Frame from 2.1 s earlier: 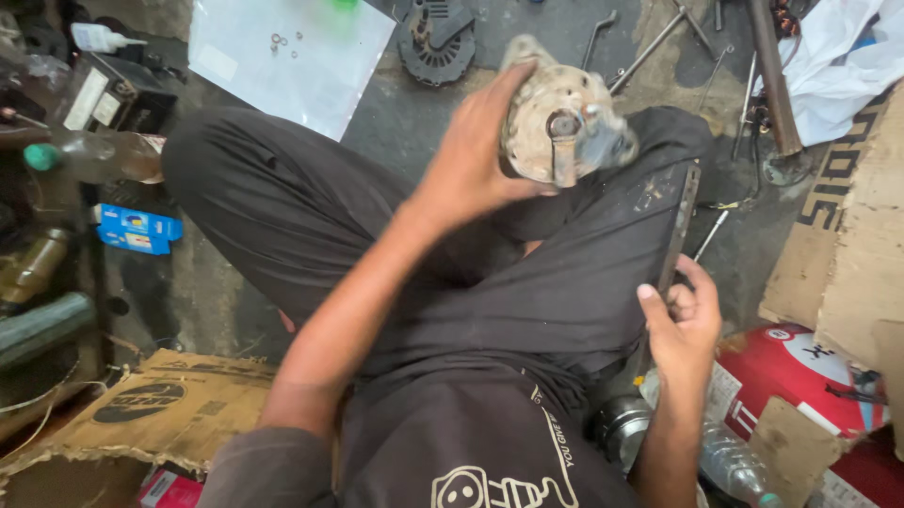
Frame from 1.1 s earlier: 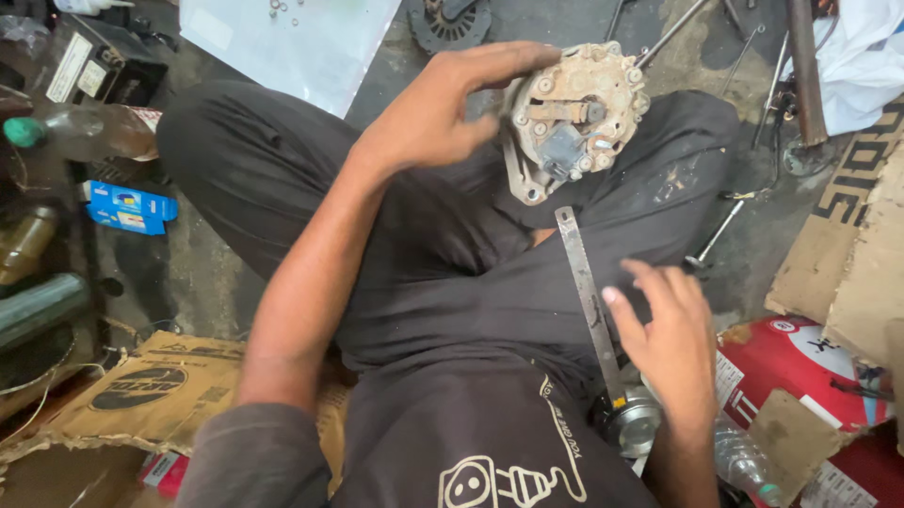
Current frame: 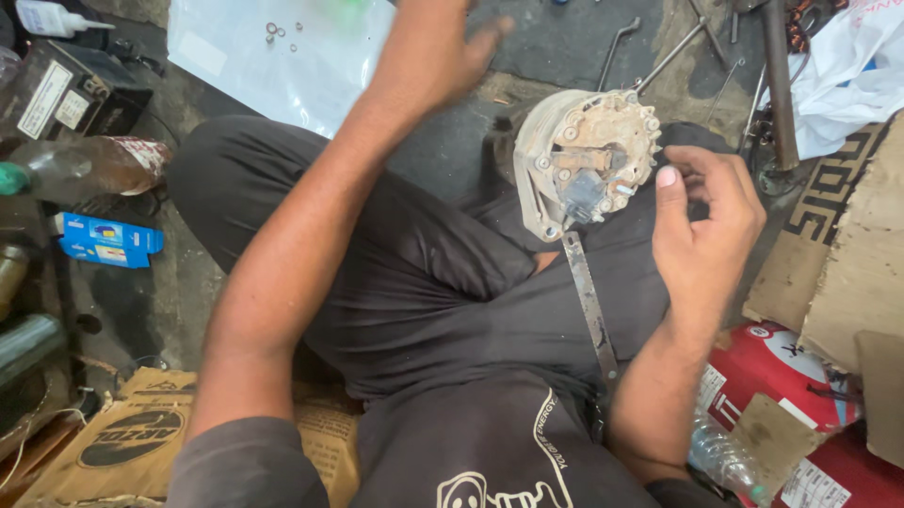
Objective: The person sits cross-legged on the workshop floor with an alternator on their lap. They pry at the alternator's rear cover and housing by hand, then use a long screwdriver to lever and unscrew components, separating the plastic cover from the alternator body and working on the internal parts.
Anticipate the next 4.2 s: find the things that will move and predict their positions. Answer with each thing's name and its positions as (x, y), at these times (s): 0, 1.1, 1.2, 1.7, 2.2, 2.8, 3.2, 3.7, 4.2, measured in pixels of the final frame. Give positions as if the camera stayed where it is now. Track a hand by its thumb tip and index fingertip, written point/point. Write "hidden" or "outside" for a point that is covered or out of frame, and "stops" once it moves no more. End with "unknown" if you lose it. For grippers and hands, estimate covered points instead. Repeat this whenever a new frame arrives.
dusty metal alternator: (588, 158) (585, 154) (587, 151) (605, 157) (604, 148) (592, 148) (591, 154) (585, 154) (587, 161)
flat hacksaw blade: (592, 313) (592, 313) (592, 313) (587, 287) (682, 280) (649, 219) (693, 231) (664, 272) (546, 325)
left hand: (510, 24)/outside (544, 59)/outside (564, 147)/(568, 39) (549, 203)/(629, 80) (555, 214)/(615, 80) (560, 216)/(609, 75) (556, 209)/(583, 88) (551, 200)/(562, 80) (532, 175)/(577, 99)
right hand: (669, 170)/(675, 158) (631, 194)/(649, 187) (617, 206)/(637, 199) (579, 309)/(595, 284) (676, 282)/(689, 257) (668, 235)/(663, 213) (699, 237)/(707, 216) (660, 252)/(688, 222) (562, 342)/(562, 308)

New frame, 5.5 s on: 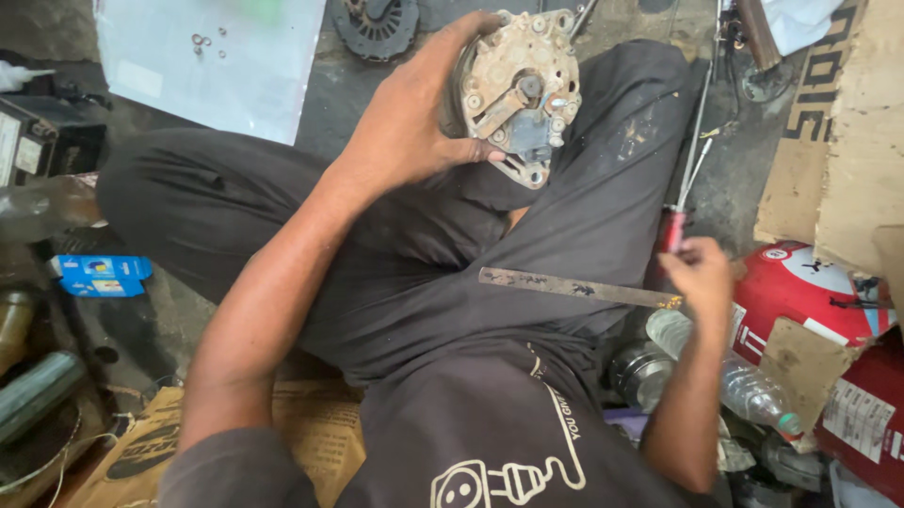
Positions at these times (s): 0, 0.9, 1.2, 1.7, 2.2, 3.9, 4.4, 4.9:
dusty metal alternator: (520, 93) (505, 109) (505, 109) (505, 109) (505, 109) (505, 109) (520, 88) (497, 84)
long steel screwdriver shaft: (695, 138) (761, 325) (569, 252) (453, 153) (453, 128) hidden hidden (786, 181)
red screwdriver handle: (674, 234) (857, 335) (837, 310) (788, 250) (731, 236) hidden hidden hidden
left hand: (494, 162)/(486, 21) (707, 368)/(731, 339) (538, 283)/(546, 274) (138, 39)/(282, 135) (167, 18)/(298, 104) (599, 322)/(619, 326) (570, 155)/(533, 38) (564, 160)/(471, 46)
right hand: (666, 251)/(684, 242) outside outside (877, 320)/(859, 279) (868, 334)/(841, 290) unknown

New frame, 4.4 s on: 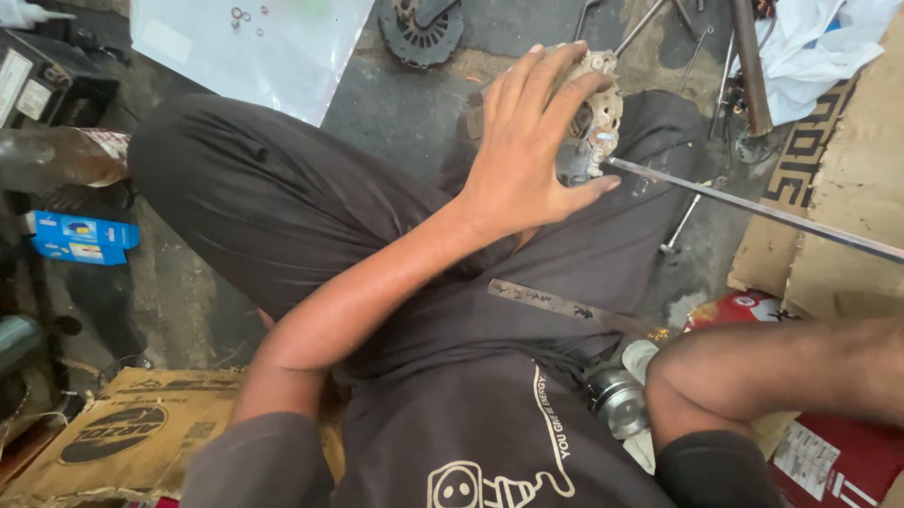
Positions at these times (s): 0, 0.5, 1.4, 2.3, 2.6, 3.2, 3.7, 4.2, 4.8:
dusty metal alternator: (582, 119) (567, 111) (565, 91) (567, 68) (571, 102) (593, 150) stops
long steel screwdriver shaft: hidden (771, 236) (762, 267) (735, 229) (726, 217) (718, 186) (746, 178) (783, 184) (787, 183)
red screwdriver handle: hidden hidden outside (897, 301) (886, 278) (870, 216) outside outside outside
left hand: (609, 186)/(603, 75) (604, 190)/(545, 72) (590, 142)/(528, 57) (583, 154)/(544, 50) (580, 165)/(546, 55) (621, 213)/(653, 105) (749, 237)/(726, 153) (696, 203)/(720, 162) (694, 205)/(742, 159)

